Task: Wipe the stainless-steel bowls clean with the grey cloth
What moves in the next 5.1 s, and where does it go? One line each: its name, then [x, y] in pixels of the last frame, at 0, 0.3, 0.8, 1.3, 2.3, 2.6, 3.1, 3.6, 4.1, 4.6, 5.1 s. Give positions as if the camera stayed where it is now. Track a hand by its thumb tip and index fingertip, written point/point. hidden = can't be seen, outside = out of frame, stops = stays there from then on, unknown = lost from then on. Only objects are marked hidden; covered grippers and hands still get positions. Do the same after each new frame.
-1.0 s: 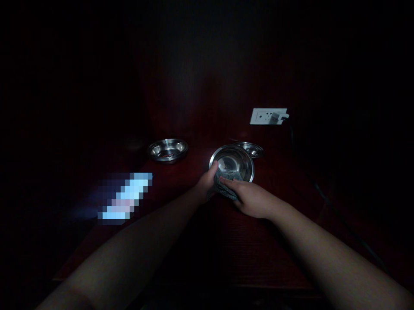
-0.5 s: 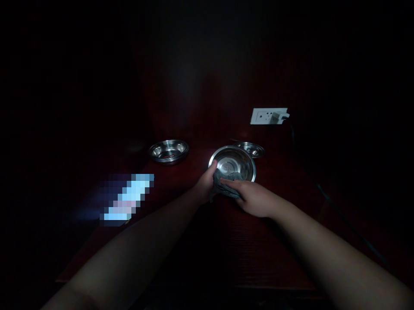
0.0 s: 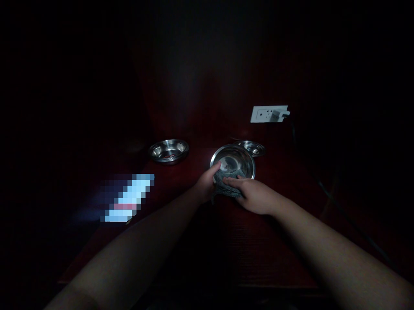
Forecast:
right hand: [237, 196]/[220, 181] [234, 192]/[218, 176] [235, 193]/[217, 179] [235, 194]/[218, 181] [235, 193]/[216, 177] [234, 193]/[218, 178] [234, 193]/[219, 181] [238, 185]/[225, 178] [237, 186]/[223, 181] [227, 189]/[224, 187] [230, 184]/[230, 185]

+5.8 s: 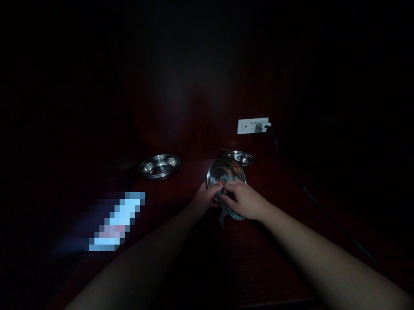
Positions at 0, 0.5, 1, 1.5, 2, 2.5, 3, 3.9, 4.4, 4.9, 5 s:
stainless-steel bowl: [226, 177] [224, 178] [221, 174] [221, 173] [222, 176] [224, 176] [226, 176] [226, 177] [219, 172] stops
grey cloth: [229, 202] [230, 192] [221, 197] [221, 198] [220, 200] [220, 203] [223, 202] [223, 201] [219, 199] [218, 194] [220, 194]
left hand: [223, 185]/[222, 183] [222, 185]/[220, 183] [215, 181]/[215, 180] [218, 182]/[218, 178] [215, 178]/[221, 183] unknown
right hand: [222, 197]/[223, 199] [224, 195]/[223, 190] [222, 210]/[216, 196] [223, 211]/[214, 192] [221, 217]/[213, 193] [220, 215]/[214, 198] [220, 210]/[214, 196] [222, 208]/[215, 198] [221, 219]/[210, 189] [228, 206]/[211, 190] [228, 203]/[210, 189]

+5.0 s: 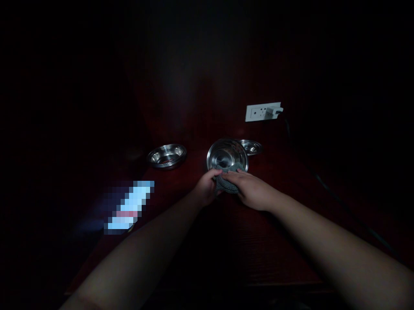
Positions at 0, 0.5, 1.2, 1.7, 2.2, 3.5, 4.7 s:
left hand: [223, 170]/[230, 172] [224, 170]/[231, 173] [222, 169]/[231, 173] [222, 169]/[230, 173] [224, 169]/[230, 171] [222, 166]/[224, 165] [226, 179]/[221, 167]
right hand: [235, 191]/[217, 177] [236, 190]/[218, 176] [235, 192]/[216, 180] [233, 192]/[216, 180] [235, 191]/[220, 185] [239, 190]/[220, 182] [237, 187]/[226, 177]

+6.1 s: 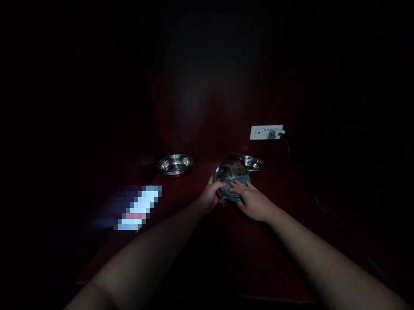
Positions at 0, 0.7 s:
grey cloth: [233, 189] [227, 196]
left hand: [226, 184]/[223, 175] [221, 175]/[234, 187]
right hand: [237, 201]/[227, 191] [228, 203]/[219, 191]

